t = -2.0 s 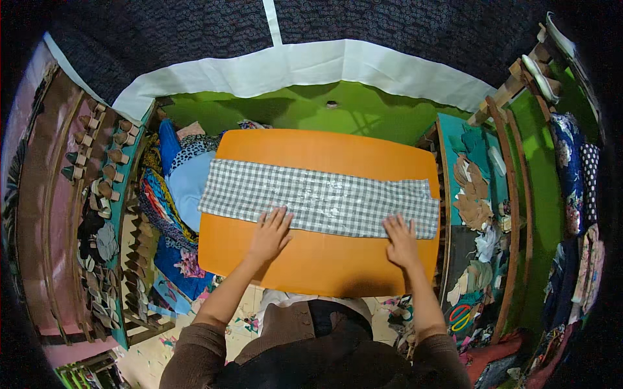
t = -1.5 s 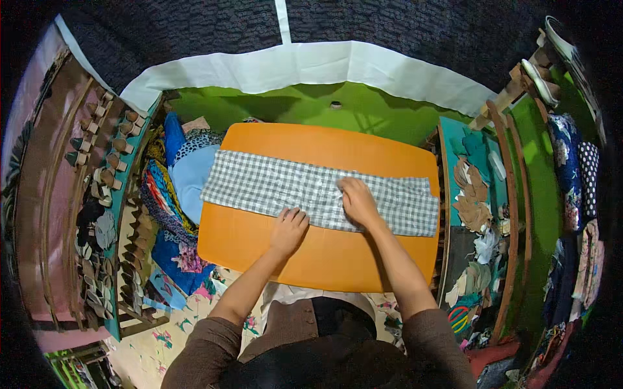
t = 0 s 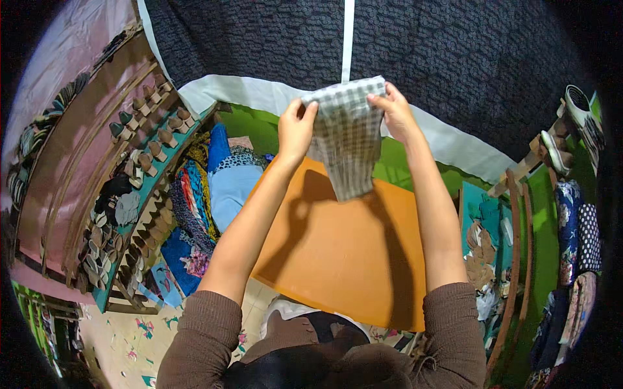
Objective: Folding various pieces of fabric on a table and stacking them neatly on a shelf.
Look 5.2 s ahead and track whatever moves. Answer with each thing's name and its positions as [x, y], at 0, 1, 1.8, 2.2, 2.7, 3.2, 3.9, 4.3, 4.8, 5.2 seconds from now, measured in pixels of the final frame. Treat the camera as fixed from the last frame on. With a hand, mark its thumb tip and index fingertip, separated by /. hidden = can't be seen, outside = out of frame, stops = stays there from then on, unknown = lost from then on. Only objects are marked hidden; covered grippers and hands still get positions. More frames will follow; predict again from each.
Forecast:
grey and white checked fabric: [346, 131] [327, 244] [330, 243] [339, 232] [333, 242] [335, 237] [335, 236] [330, 242] [334, 252] [333, 243]
left hand: [315, 105]/[311, 110] [299, 240]/[296, 239] [307, 206]/[307, 206] [319, 191]/[326, 185] [323, 216]/[320, 201] [323, 254]/[326, 237] [305, 279]/[317, 266] [302, 278]/[314, 267] [303, 288]/[322, 263] [312, 251]/[310, 246]
right hand: [368, 98]/[367, 87] [363, 237]/[364, 240] [344, 221]/[362, 213] [362, 211]/[356, 205] [347, 224]/[352, 211] [350, 251]/[350, 237] [356, 294]/[346, 272] [351, 277]/[347, 260] [346, 275]/[342, 267] [348, 252]/[347, 251]

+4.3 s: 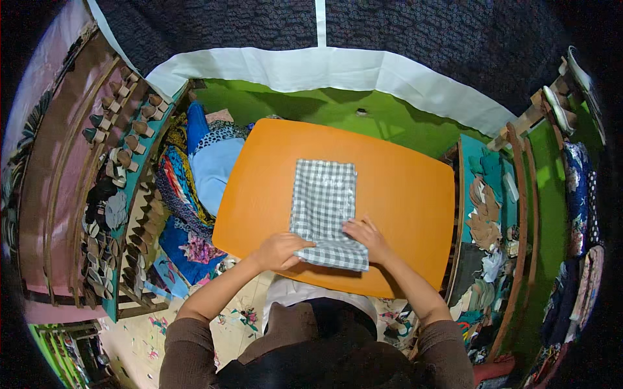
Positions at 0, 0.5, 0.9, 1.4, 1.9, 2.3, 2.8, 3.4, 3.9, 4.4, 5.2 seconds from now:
grey and white checked fabric: [325, 212] [330, 222] [329, 211] [326, 207] [327, 210] [327, 213] [327, 212] [327, 211] [327, 211] [331, 213] [385, 294]
left hand: [299, 257]/[310, 243] [302, 266]/[319, 237] [307, 225]/[305, 218] [298, 215]/[296, 215] [299, 203]/[294, 202] [302, 183]/[302, 189] [300, 179]/[298, 182] [294, 194]/[285, 179] [321, 232]/[322, 212] [318, 231]/[318, 210] [373, 269]/[376, 271]
right hand: [352, 249]/[346, 231] [346, 247]/[341, 239] [346, 222]/[346, 220] [349, 209]/[349, 205] [357, 203]/[362, 200] [355, 181]/[357, 185] [357, 184]/[358, 185] [356, 197]/[365, 183] [358, 212]/[370, 208] [341, 219]/[343, 213] [392, 320]/[399, 307]

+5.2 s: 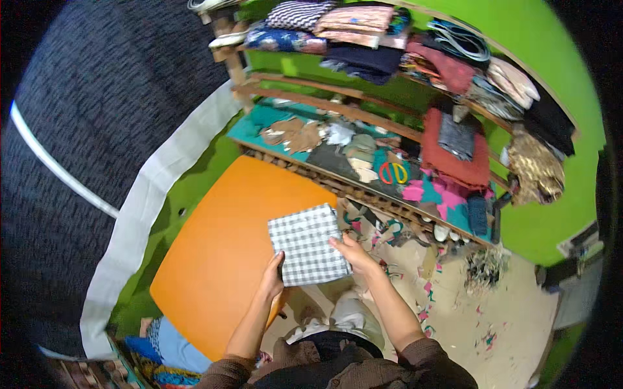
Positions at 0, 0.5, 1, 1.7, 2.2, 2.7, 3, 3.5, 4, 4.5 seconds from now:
grey and white checked fabric: [309, 245] [421, 210] [451, 168] [445, 137] [447, 140] [453, 132] [453, 132] [453, 132] [453, 132] hidden
left hand: [280, 251]/[289, 249] [397, 202]/[395, 195] [440, 149]/[433, 150] [433, 116]/[426, 111] [448, 126]/[443, 118] [448, 140]/[445, 127] [443, 157]/[442, 141] [397, 225]/[389, 209] [298, 344]/[277, 341] outside
right hand: [327, 242]/[325, 234] [448, 208]/[437, 205] [473, 165]/[470, 161] [467, 131]/[470, 131] [454, 128]/[457, 128] [454, 141]/[459, 132] [448, 159]/[453, 146] [403, 221]/[402, 201] [296, 332]/[280, 318] outside

